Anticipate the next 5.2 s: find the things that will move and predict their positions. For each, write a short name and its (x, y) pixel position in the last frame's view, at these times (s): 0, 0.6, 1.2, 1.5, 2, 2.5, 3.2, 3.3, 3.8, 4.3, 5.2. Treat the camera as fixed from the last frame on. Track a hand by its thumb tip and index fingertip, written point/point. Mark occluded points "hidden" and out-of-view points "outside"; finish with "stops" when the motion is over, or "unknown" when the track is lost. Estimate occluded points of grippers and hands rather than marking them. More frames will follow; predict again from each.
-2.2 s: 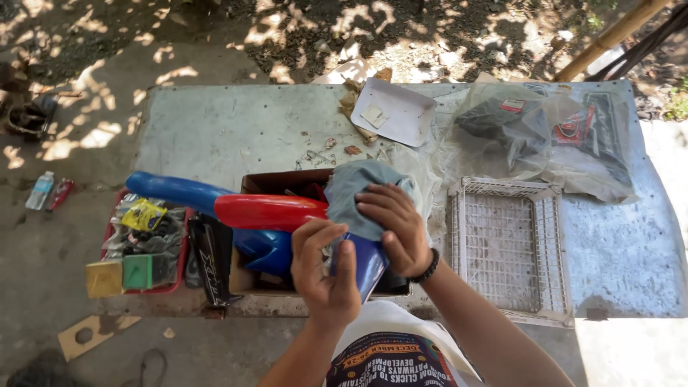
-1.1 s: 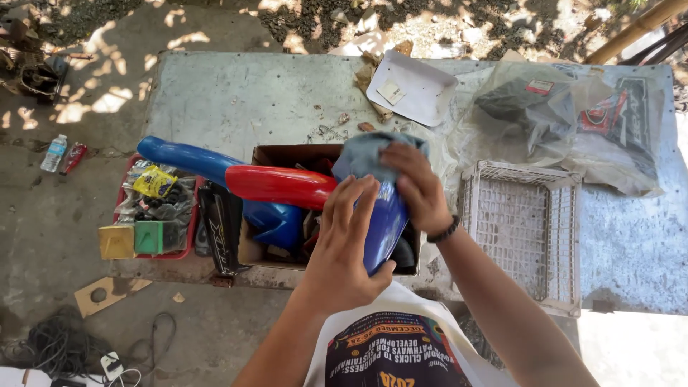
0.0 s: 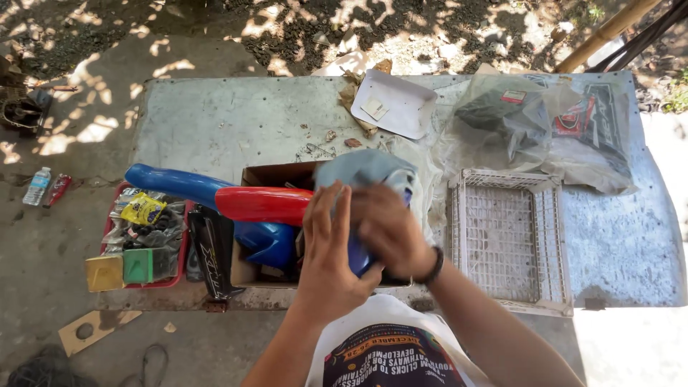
glossy dark blue plastic fender: (362, 247) (367, 237) (367, 206) (364, 207) (355, 227) (365, 207) (361, 221) (360, 221) (366, 213) (358, 209) (362, 196)
light blue cleaning cloth: (360, 175) (356, 169) (372, 149) (357, 154) (365, 166) (358, 149) (359, 162) (359, 162) (361, 162) (352, 161) (355, 156)
left hand: (378, 263)/(348, 192) (381, 261)/(355, 189) (376, 242)/(354, 169) (376, 236)/(353, 164) (372, 240)/(351, 167) (376, 239)/(356, 171) (377, 246)/(360, 177) (376, 245)/(359, 177) (373, 242)/(363, 182) (370, 236)/(357, 179) (373, 229)/(364, 176)
right hand: (357, 233)/(339, 211) (367, 213)/(355, 202) (382, 173)/(370, 157) (381, 176)/(362, 160) (364, 214)/(336, 190) (379, 175)/(361, 158) (377, 192)/(354, 172) (375, 198)/(353, 177) (377, 188)/(363, 170) (368, 196)/(354, 177) (373, 180)/(360, 162)

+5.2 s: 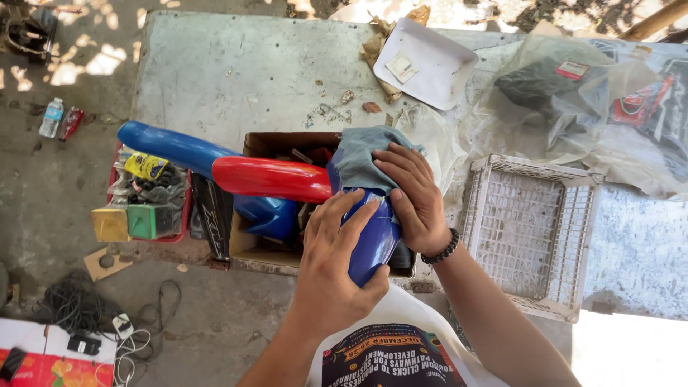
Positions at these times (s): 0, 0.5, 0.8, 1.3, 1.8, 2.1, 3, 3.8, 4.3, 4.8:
glossy dark blue plastic fender: (373, 228) (369, 264) (368, 272) (382, 256) (377, 268) (364, 273) (390, 59) (395, 30) (399, 19) (395, 59)
light blue cleaning cloth: (369, 158) (374, 172) (377, 177) (384, 172) (371, 184) (372, 165) (407, 67) (404, 41) (409, 37) (406, 62)
left hand: (383, 270)/(377, 205) (388, 284)/(382, 221) (387, 290)/(374, 217) (390, 300)/(377, 231) (387, 303)/(374, 237) (385, 290)/(369, 220) (406, 63)/outside (394, 37)/outside (397, 31)/outside (396, 70)/(402, 7)
right hand: (391, 195)/(374, 166) (376, 246)/(359, 206) (376, 255)/(353, 218) (395, 216)/(384, 182) (386, 228)/(369, 204) (370, 259)/(351, 221) (423, 66)/(404, 55) (419, 48)/(397, 38) (420, 38)/(398, 31) (421, 78)/(403, 61)

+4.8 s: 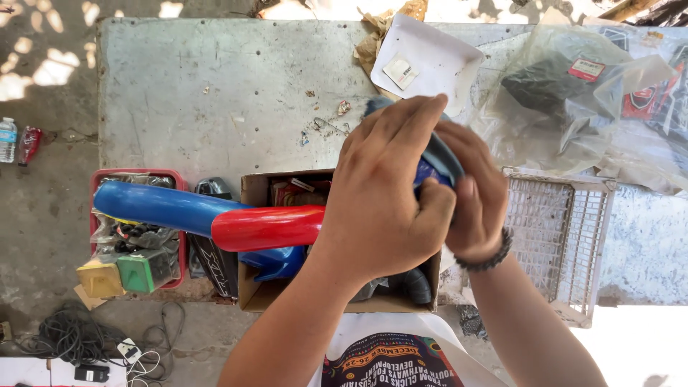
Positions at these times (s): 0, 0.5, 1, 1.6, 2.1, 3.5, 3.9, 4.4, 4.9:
glossy dark blue plastic fender: (430, 174) (417, 234) (422, 298) outside outside outside outside outside outside
light blue cleaning cloth: (435, 148) (416, 159) (396, 197) (412, 318) (386, 329) (409, 357) (423, 294) (412, 344) (413, 366)
left hand: (431, 187)/(439, 101) (407, 245)/(420, 168) (410, 316)/(431, 251) outside outside outside outside outside outside
right hand: (459, 182)/(427, 138) (438, 201)/(411, 170) (433, 254)/(408, 205) (461, 346)/(418, 342) (406, 366)/(390, 332) outside/(394, 357) (427, 333)/(423, 284) (422, 372)/(398, 333) outside/(373, 375)

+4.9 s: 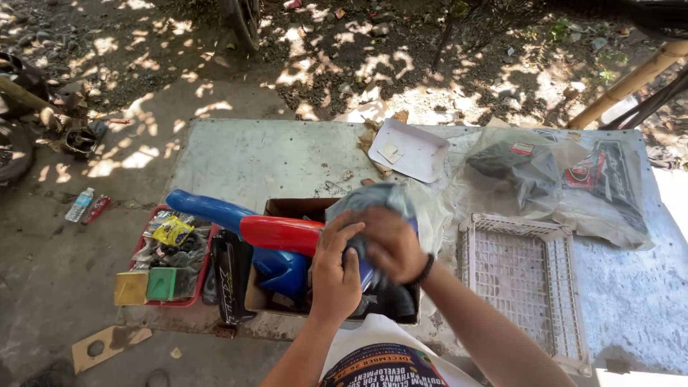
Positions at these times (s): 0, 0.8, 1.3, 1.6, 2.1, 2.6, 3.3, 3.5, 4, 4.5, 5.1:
glossy dark blue plastic fender: (365, 258) (375, 257) (379, 254) (382, 257) (373, 266) (374, 271) (373, 239) (369, 271) (372, 269) (373, 238) (371, 243)
light blue cleaning cloth: (373, 206) (371, 205) (383, 196) (387, 201) (378, 212) (377, 218) (398, 197) (379, 217) (378, 214) (396, 200) (401, 204)
left hand: (353, 256)/(364, 228) (358, 251)/(377, 225) (357, 252)/(374, 227) (362, 256)/(377, 231) (356, 255)/(368, 230) (352, 254)/(364, 225) (353, 252)/(372, 236) (349, 252)/(372, 235) (361, 255)/(385, 249) (354, 250)/(381, 247) (351, 250)/(380, 250)
right hand: (368, 250)/(353, 229) (380, 228)/(368, 209) (385, 209)/(376, 196) (396, 216)/(383, 202) (387, 250)/(366, 223) (374, 277)/(352, 244) (400, 210)/(392, 192) (383, 272)/(364, 234) (373, 240)/(364, 217) (399, 215)/(390, 196) (392, 218)/(387, 198)

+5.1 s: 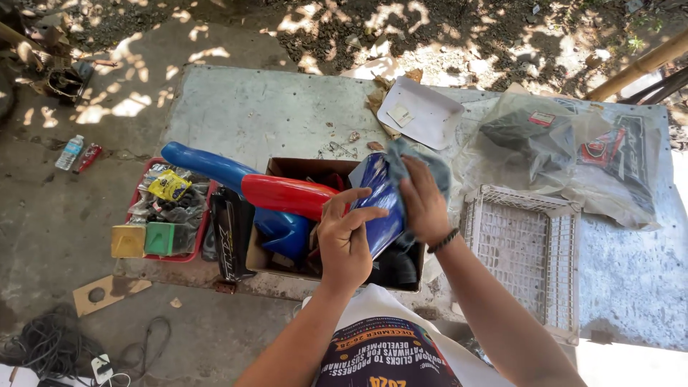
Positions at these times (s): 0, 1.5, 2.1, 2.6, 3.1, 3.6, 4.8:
glossy dark blue plastic fender: (382, 206) (386, 228) (384, 234) (381, 238) (391, 207) hidden (375, 234)
light blue cleaning cloth: (415, 167) (394, 184) (398, 186) (399, 185) (419, 182) (400, 190) (392, 180)
right hand: (404, 181)/(400, 160) (401, 225)/(390, 180) (401, 238)/(390, 193) (394, 233)/(385, 189) (424, 195)/(417, 170) (376, 260)/(376, 207) (390, 225)/(378, 189)

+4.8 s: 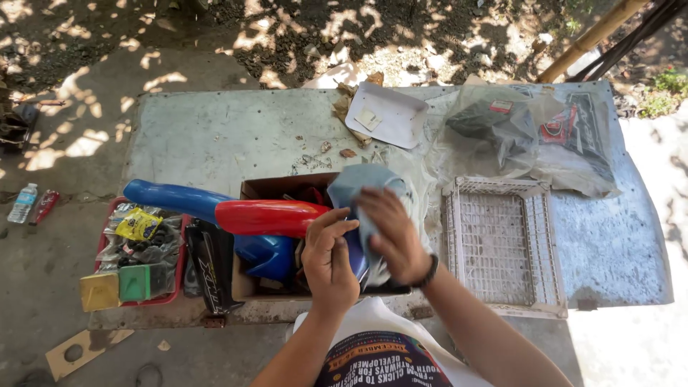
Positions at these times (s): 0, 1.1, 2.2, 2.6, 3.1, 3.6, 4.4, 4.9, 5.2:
glossy dark blue plastic fender: (356, 253) (352, 269) (363, 230) (364, 228) (364, 226) (365, 248) (355, 268) (359, 234) (363, 234)
light blue cleaning cloth: (365, 196) (372, 208) (378, 194) (369, 198) (389, 181) (374, 198) (376, 205) (388, 200) (382, 197)
left hand: (336, 234)/(360, 224) (335, 240)/(354, 230) (348, 247)/(365, 238) (344, 249)/(360, 232) (349, 247)/(366, 233) (346, 248)/(359, 232) (344, 251)/(352, 232) (350, 249)/(362, 233) (360, 248)/(369, 234)
right hand: (370, 240)/(353, 205) (367, 277)/(358, 230) (384, 202)/(384, 178) (360, 267)/(349, 223) (394, 200)/(385, 181) (388, 226)/(373, 202) (370, 273)/(357, 241) (373, 234)/(370, 201) (383, 223)/(381, 199)

